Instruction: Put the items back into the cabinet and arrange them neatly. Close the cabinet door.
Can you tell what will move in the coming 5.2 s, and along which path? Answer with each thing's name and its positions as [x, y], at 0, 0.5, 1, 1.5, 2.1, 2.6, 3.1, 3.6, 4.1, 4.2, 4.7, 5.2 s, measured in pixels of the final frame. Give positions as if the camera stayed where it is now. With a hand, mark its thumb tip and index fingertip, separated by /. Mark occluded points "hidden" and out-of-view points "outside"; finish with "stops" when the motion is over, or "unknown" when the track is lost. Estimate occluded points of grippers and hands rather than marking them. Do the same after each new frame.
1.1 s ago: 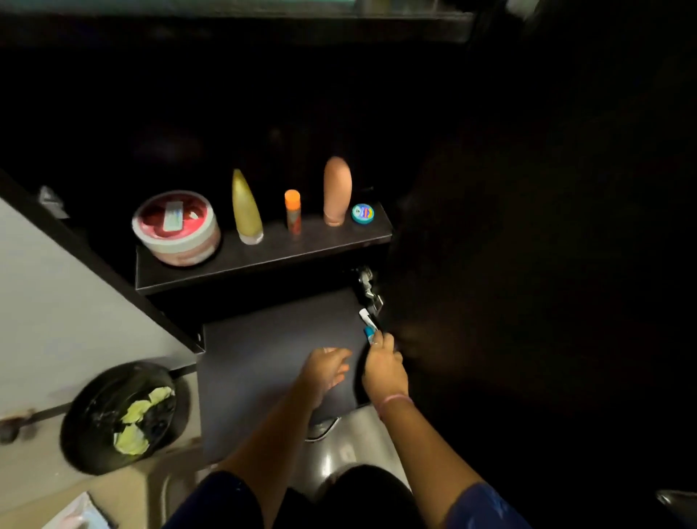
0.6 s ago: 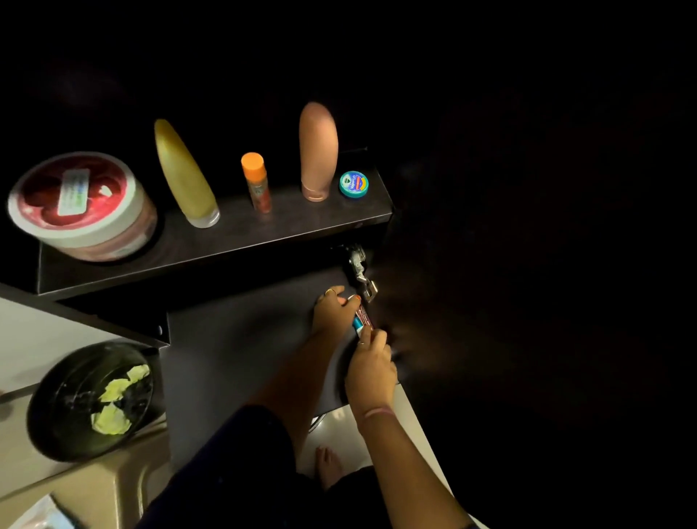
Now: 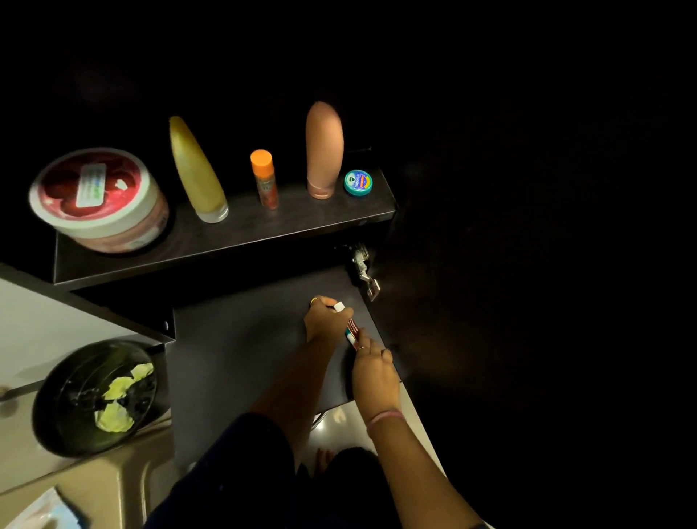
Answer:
small toothpaste-like tubes: [352, 329] [311, 339] [147, 343] hidden hidden hidden hidden hidden hidden hidden hidden hidden
left hand: [348, 312]/[333, 306] [290, 330]/[286, 321] outside/[12, 393] unknown
right hand: [361, 356]/[366, 322] [339, 355]/[329, 338] [193, 382]/[143, 350] unknown

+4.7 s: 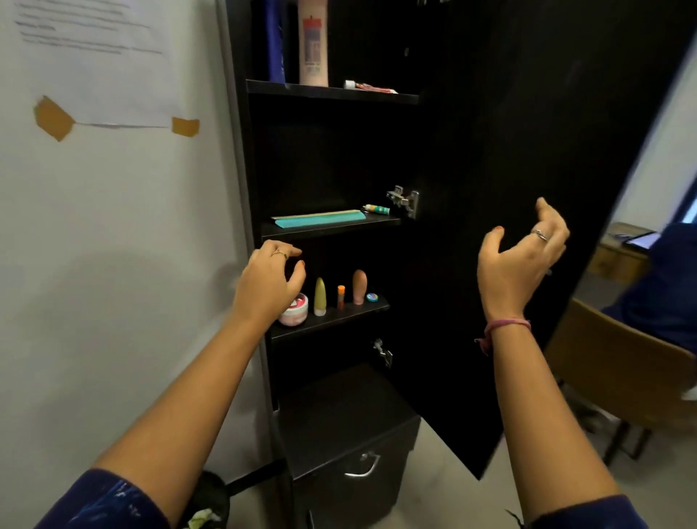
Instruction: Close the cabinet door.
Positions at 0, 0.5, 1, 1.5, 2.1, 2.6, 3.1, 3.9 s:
black mirrored cabinet door: [517, 191] [517, 191] [542, 212] [490, 219] [369, 212] [351, 206] [337, 191] [342, 185]
left hand: [299, 260]/[298, 249] [333, 288]/[330, 277] [325, 313]/[323, 304] [376, 314]/[380, 299] [326, 289]/[324, 264] [295, 269]/[286, 252] [264, 246]/[260, 241] [257, 233]/[252, 228]
right hand: [502, 227]/[540, 202] [556, 258]/[610, 242] [602, 266]/[569, 281] [508, 288]/[491, 291] [347, 283]/[343, 268] [310, 284]/[301, 255] [277, 274]/[270, 241] [267, 262]/[264, 229]

